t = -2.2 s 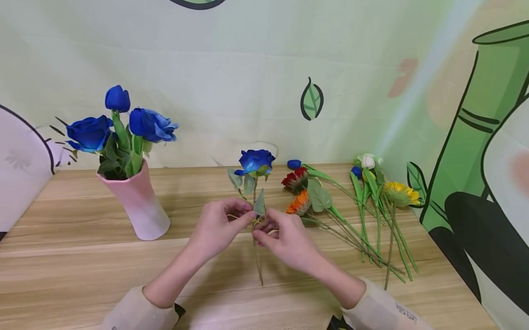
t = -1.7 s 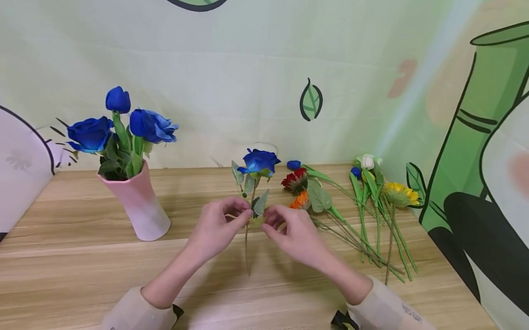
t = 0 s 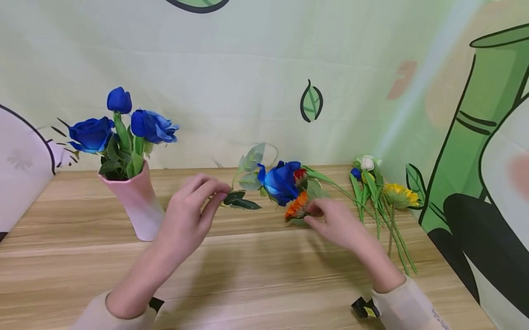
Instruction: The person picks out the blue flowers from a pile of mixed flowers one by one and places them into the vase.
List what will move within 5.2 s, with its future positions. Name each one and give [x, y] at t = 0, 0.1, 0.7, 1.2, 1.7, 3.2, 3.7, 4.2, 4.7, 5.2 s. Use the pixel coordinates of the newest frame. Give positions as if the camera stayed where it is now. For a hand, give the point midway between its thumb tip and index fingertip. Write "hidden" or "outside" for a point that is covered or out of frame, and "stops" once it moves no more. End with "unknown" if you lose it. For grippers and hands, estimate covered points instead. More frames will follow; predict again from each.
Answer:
blue rose: [275, 183] [275, 184] [271, 191] [264, 187] [247, 168] [171, 123] [138, 118] [135, 126] [132, 140] [132, 139]
left hand: [228, 191] [227, 190] [220, 187] [213, 182] [197, 171] [150, 161] [138, 163] [135, 160] [139, 169] [135, 157]
right hand: [299, 212] [300, 212] [305, 210] [307, 210] [308, 210] [306, 200] [306, 200] [306, 199] [307, 203] [308, 207]

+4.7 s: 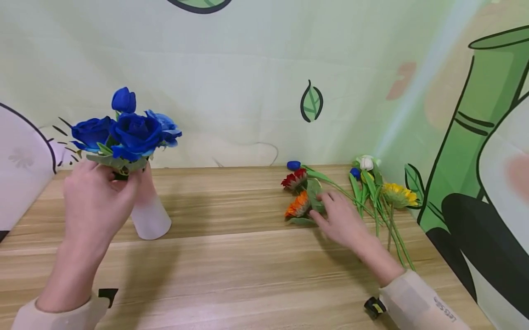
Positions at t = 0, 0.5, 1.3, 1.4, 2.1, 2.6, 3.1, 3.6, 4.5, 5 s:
blue rose: [134, 139] [134, 139] [137, 140] [136, 140] [140, 145] [141, 147] [147, 158] [139, 159] stops
left hand: [141, 168] [137, 156] [142, 167] [142, 168] [144, 167] [162, 152] [164, 161] [178, 165] [212, 193] [210, 203]
right hand: [307, 202] [308, 206] [309, 206] [308, 205] [309, 205] [310, 205] [311, 204] [313, 204] [331, 207] [352, 216]

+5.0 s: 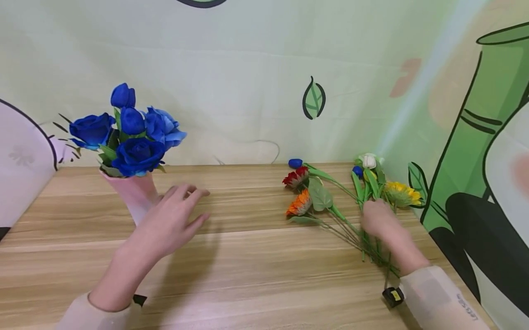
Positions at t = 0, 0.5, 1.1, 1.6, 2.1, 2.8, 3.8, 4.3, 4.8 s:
blue tulip: [361, 189] [361, 189] [361, 189] [361, 189] [361, 189] [360, 189] [349, 178] [350, 174] [360, 173]
white tulip: [374, 185] [375, 186] [386, 185] [402, 191] [394, 190] stops
right hand: [354, 214] [360, 218] [373, 212] [379, 216] [364, 214] [360, 220] [359, 204] [358, 202] [369, 200]

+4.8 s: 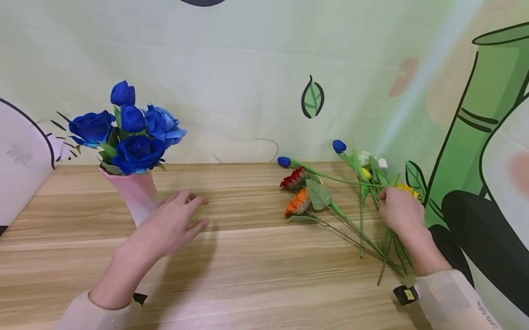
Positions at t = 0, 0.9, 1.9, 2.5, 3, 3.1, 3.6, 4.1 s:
blue tulip: [358, 171] [366, 158] [310, 169] [272, 175] [249, 178] [249, 180] [250, 186] [249, 186]
left hand: [210, 208] [211, 210] [230, 213] [245, 213] [251, 203] stops
right hand: [367, 198] [366, 188] [313, 199] [279, 215] [259, 224] [257, 225] [250, 235] [249, 232]

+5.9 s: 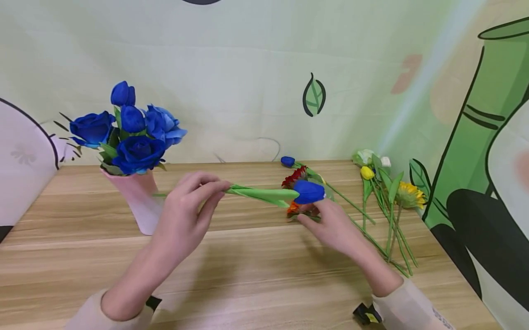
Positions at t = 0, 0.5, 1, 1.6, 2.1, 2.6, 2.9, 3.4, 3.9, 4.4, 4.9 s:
blue tulip: [252, 193] [255, 201] [235, 180] [191, 147] [176, 138] [155, 139] [152, 145] [147, 150] [135, 152] [130, 152] [123, 150]
left hand: [228, 187] [225, 189] [209, 172] [176, 152] [162, 149] [145, 151] [143, 155] [140, 161] [143, 157] [140, 151] [130, 157]

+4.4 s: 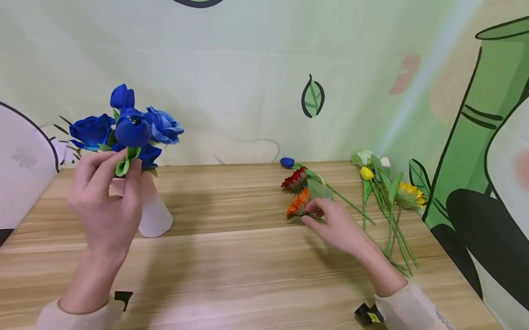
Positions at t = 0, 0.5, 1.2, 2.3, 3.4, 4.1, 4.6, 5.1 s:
blue tulip: [130, 154] [122, 153] [125, 156] [134, 161] [142, 153] stops
left hand: [139, 153] [129, 160] [132, 166] [138, 178] [149, 169] [168, 174] [212, 197] [213, 210]
right hand: [298, 211] [298, 211] [298, 211] [299, 210] [306, 207] [313, 205] [320, 202] [333, 201]

